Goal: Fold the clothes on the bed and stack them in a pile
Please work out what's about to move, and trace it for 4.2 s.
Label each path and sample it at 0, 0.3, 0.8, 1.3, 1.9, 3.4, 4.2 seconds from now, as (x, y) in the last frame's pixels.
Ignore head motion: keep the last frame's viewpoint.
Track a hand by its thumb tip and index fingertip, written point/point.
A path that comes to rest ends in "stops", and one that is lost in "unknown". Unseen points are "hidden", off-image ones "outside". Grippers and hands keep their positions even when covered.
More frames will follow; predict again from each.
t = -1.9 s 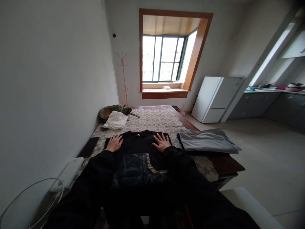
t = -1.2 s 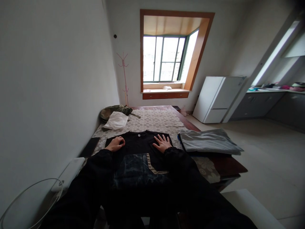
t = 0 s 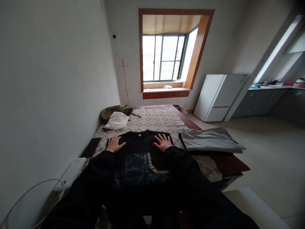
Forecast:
left hand: (125, 142)/(122, 138) (127, 142)/(121, 137) (131, 141)/(129, 135) (132, 140)/(130, 135) unknown

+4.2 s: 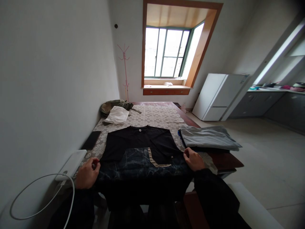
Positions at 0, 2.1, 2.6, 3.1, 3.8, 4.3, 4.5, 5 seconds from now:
black T-shirt with patterned panel: (142, 163) (143, 164) (143, 164) (143, 171) (144, 179) (146, 184) (145, 168) (141, 151)
left hand: (97, 163)/(98, 161) (108, 203)/(105, 201) unknown
right hand: (184, 154)/(183, 153) (184, 195)/(185, 191) (181, 202)/(180, 200) unknown

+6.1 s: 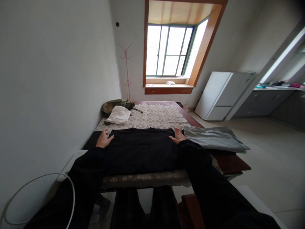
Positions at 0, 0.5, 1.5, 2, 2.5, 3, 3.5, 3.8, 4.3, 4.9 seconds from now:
black T-shirt with patterned panel: (142, 149) (144, 151) (144, 156) (144, 156) (144, 159) (143, 148) stops
left hand: (113, 136)/(107, 130) (104, 158)/(97, 147) (92, 180)/(94, 178) (93, 188)/(100, 179) (83, 174)/(87, 171) (108, 137)/(108, 137) (109, 137)/(109, 137) (125, 142)/(125, 137) (144, 148)/(145, 140) (139, 146)/(138, 138)
right hand: (170, 136)/(173, 128) (188, 160)/(190, 152) (198, 173)/(198, 170) (196, 179)/(187, 172) (205, 172)/(201, 169) (179, 139)/(176, 135) (179, 140)/(177, 136) (164, 140)/(161, 135) (146, 147)/(145, 139) (148, 146)/(148, 138)

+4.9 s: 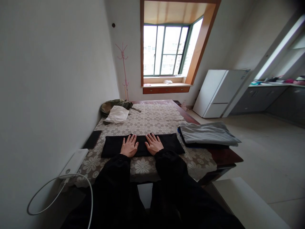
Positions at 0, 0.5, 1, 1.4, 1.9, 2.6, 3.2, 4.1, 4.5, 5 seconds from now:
left hand: (137, 143)/(137, 136) (122, 142)/(119, 136) (122, 142)/(119, 136) (122, 142)/(120, 137) (122, 142)/(119, 136) (122, 142)/(119, 136) (121, 142)/(119, 136) stops
right hand: (146, 143)/(146, 136) (167, 140)/(167, 134) stops

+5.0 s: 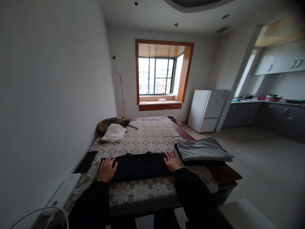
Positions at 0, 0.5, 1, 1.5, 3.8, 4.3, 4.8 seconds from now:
black T-shirt with patterned panel: (141, 166) (139, 166) (137, 167) (137, 166) (151, 163) stops
left hand: (116, 163)/(115, 159) (110, 163)/(109, 157) (104, 170)/(99, 169) (106, 165)/(100, 162) unknown
right hand: (165, 160)/(165, 153) (165, 159)/(165, 153) (165, 159)/(165, 153) (165, 159)/(165, 153) (163, 159)/(159, 148) (165, 163)/(162, 152) (166, 163)/(163, 152)

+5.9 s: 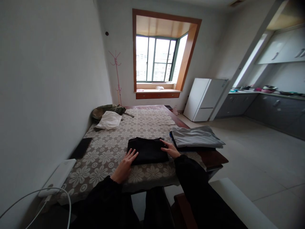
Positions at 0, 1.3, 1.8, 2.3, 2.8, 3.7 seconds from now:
left hand: (126, 167)/(139, 153) (143, 149)/(142, 140) (143, 148)/(141, 140) (142, 147)/(140, 140) (132, 149)/(125, 144) (138, 142)/(137, 138)
right hand: (161, 149)/(159, 140) (145, 147)/(145, 139) (146, 146)/(146, 139) (155, 139)/(153, 133) (159, 146)/(164, 141) unknown

